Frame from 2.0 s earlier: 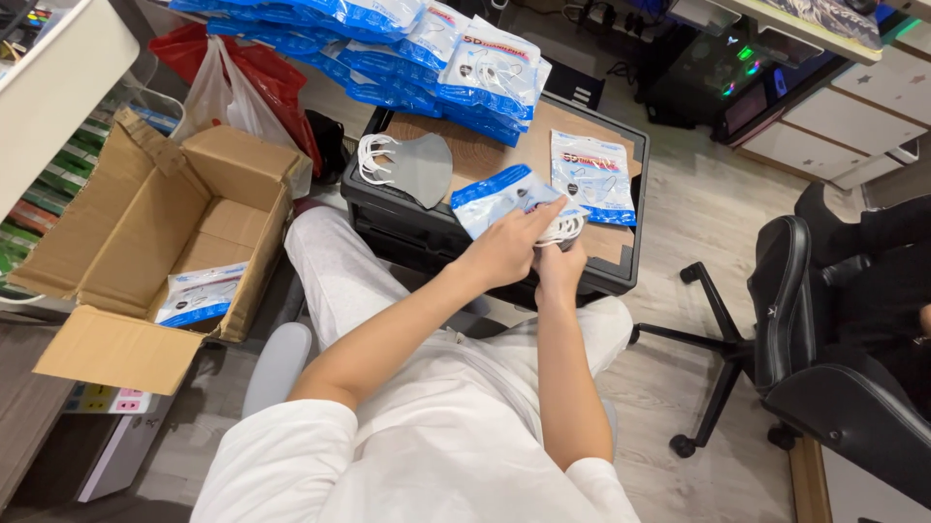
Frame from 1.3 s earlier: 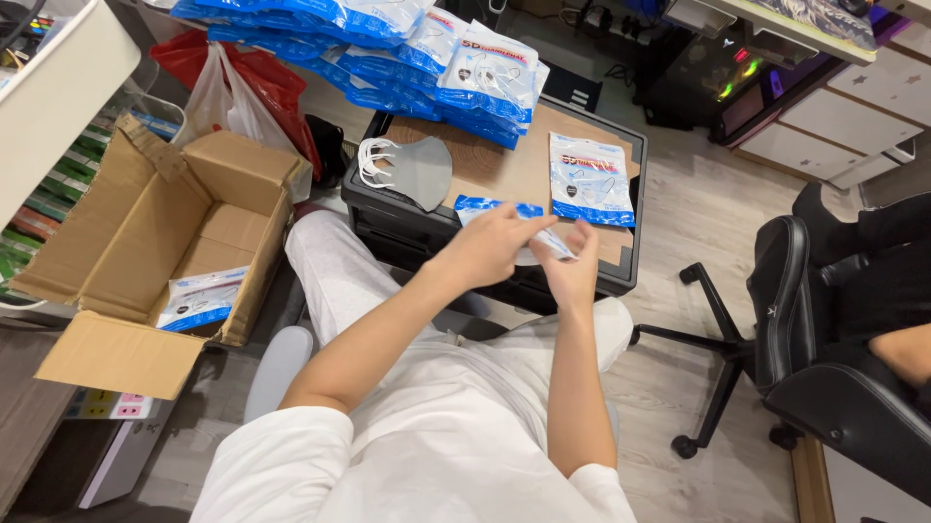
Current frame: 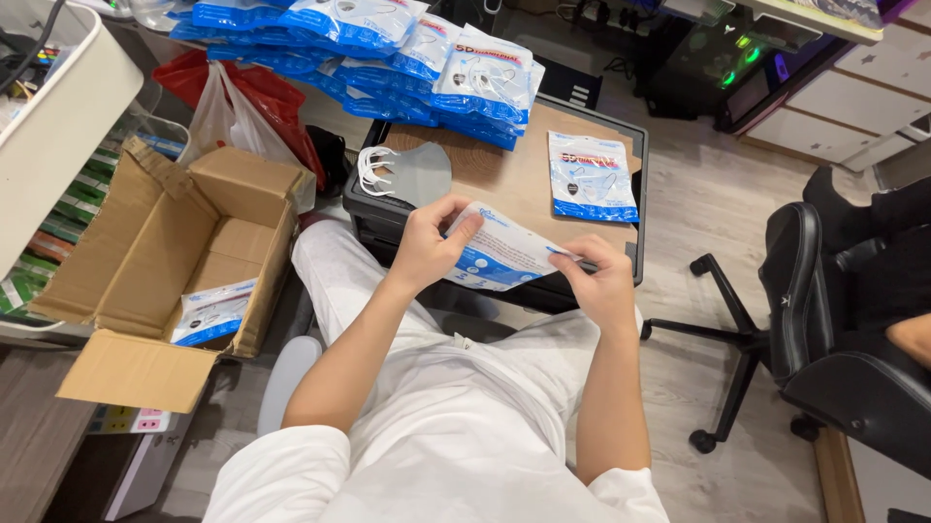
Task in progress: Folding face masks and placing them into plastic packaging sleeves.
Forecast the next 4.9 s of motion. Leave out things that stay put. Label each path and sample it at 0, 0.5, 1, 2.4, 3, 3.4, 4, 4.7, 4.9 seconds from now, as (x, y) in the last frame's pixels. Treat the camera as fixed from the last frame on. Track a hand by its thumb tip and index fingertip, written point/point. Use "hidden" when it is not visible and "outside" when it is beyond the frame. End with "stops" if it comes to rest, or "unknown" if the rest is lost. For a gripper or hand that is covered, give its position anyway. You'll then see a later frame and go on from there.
blue and white plastic mask sleeve: (502, 253) (495, 254) (495, 253) (491, 262) (493, 276) (492, 280) (489, 283) (456, 260) (456, 269)
left hand: (482, 216)/(482, 220) (471, 218)/(469, 220) (470, 221)/(465, 220) (470, 234)/(466, 234) (478, 249)/(476, 250) (485, 255)/(483, 257) (490, 264)/(487, 270) (424, 237)/(419, 239) (428, 245)/(419, 239)
right hand: (550, 254)/(556, 253) (540, 261)/(545, 261) (543, 258)/(547, 258) (532, 266)/(532, 267) (517, 269)/(518, 272) (499, 280)/(506, 271) (490, 272)/(494, 271) (504, 269)/(503, 274) (505, 263)/(505, 272)

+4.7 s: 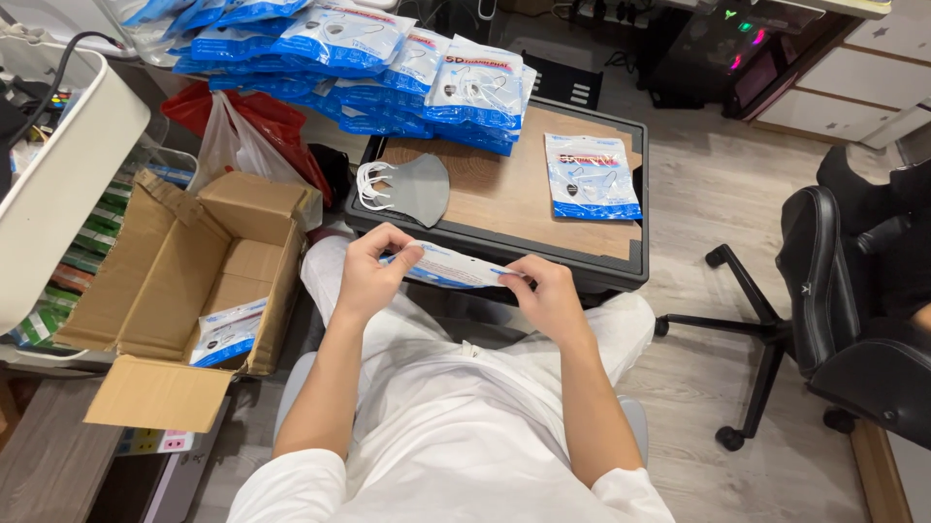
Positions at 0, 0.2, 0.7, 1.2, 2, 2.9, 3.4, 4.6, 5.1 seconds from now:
blue and white plastic mask sleeve: (454, 269) (454, 278) (238, 210) (237, 324) stops
stack of gray face masks: (413, 189) (413, 189) (413, 189) (413, 189) (413, 189) (495, 226) (496, 218) stops
left hand: (421, 248)/(417, 250) (426, 256)/(417, 250) (208, 224)/(205, 220) (325, 231)/(303, 215) (429, 182)/(416, 164) (508, 197)/(505, 189) (426, 175)/(409, 160) (473, 158)/(469, 153) (508, 193)/(501, 186)
right hand: (504, 275)/(503, 280) (504, 269)/(505, 277) (505, 263)/(510, 240) (522, 241)/(527, 257) (553, 218)/(578, 204) (495, 203)/(496, 203) (504, 202)/(502, 195) (516, 189)/(505, 189) (527, 185)/(511, 181)

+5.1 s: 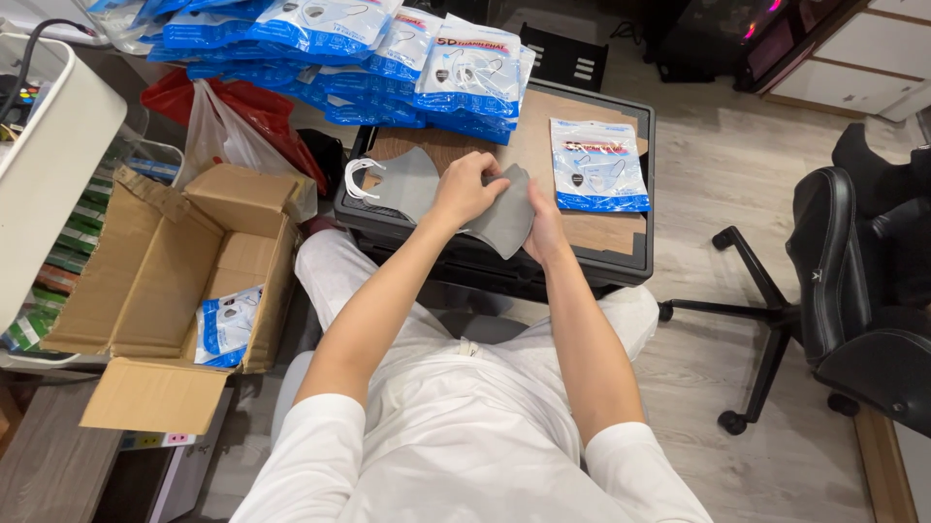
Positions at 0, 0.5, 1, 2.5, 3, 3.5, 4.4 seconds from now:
left hand: (505, 184)/(498, 177) (506, 186)/(497, 180) (422, 161)/(412, 150) (503, 180)/(499, 176) (502, 175)/(494, 174) (413, 174)/(397, 159) (412, 144)/(402, 142)
right hand: (526, 176)/(509, 172) (502, 198)/(501, 189) (504, 198)/(502, 191) (525, 177)/(507, 177) (507, 191)/(503, 189) stops

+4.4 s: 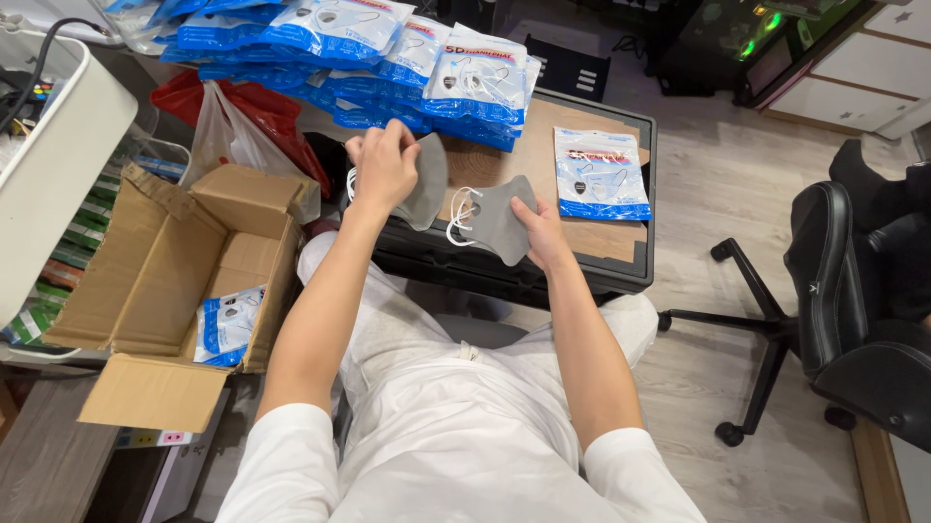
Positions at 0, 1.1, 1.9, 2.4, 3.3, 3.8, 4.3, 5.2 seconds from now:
left hand: (418, 149)/(408, 147) (506, 184)/(503, 185) (430, 169)/(414, 152) (512, 192)/(494, 189) (500, 190)/(498, 181) (422, 181)/(403, 165) (419, 178)/(394, 162) (510, 189)/(500, 182)

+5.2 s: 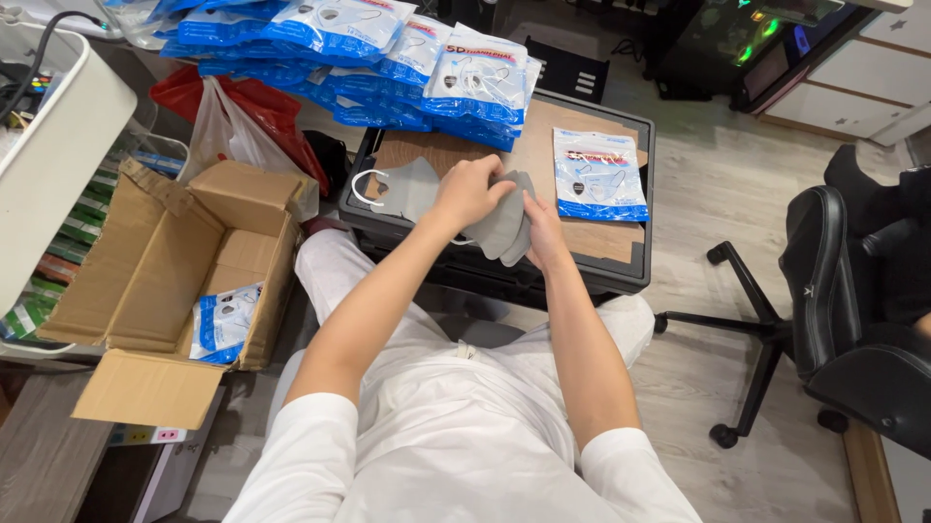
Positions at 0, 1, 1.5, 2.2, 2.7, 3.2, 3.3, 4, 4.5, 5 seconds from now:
left hand: (511, 188)/(500, 181) (433, 174)/(413, 155) (414, 175)/(407, 170) (409, 157)/(397, 144) (510, 194)/(502, 181) (512, 199)/(497, 178) (513, 198)/(498, 181) (520, 192)/(526, 176) (509, 271)/(535, 186) (488, 257)/(525, 178)

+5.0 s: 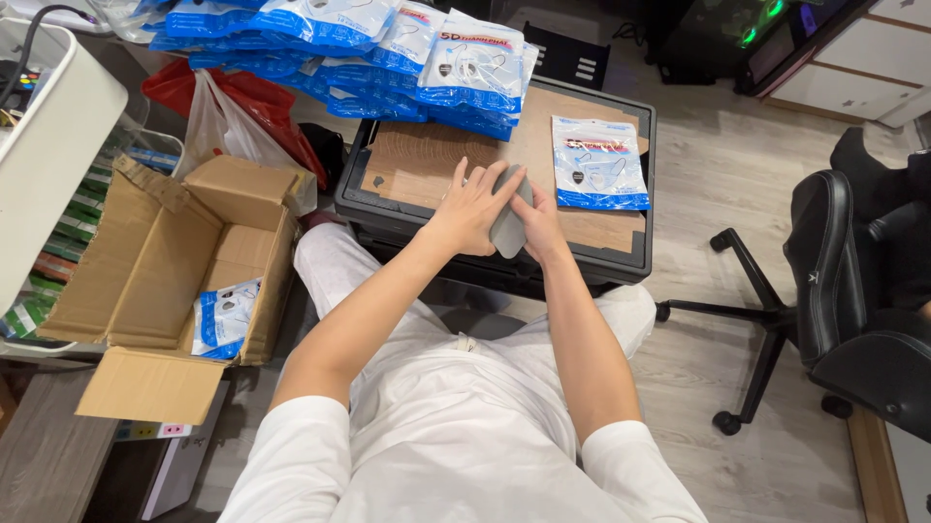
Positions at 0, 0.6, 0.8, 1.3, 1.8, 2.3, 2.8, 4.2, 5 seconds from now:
blue and white plastic mask sleeve: (598, 163) (598, 163) (601, 162) (513, 208) (483, 196) (476, 191) (492, 195) (506, 178) (533, 186)
stack of gray face masks: (508, 215) (539, 218) (544, 258) (598, 276) (553, 288) (570, 266) (554, 229) (553, 206) (551, 211)
left hand: (486, 251)/(522, 170) (562, 231)/(567, 153) (600, 183)/(595, 175) (516, 224)/(492, 202) (561, 233)/(533, 179) (496, 213)/(514, 178) (525, 214)/(521, 205) (528, 232)/(548, 196) (524, 241)/(546, 211)
right hand: (502, 188)/(501, 177) (521, 210)/(533, 193) (544, 252)/(545, 240) (597, 274)/(599, 257) (551, 286)/(546, 267) (569, 263)/(568, 242) (562, 224)/(564, 198) (551, 207)/(562, 197) (525, 230)/(548, 204)

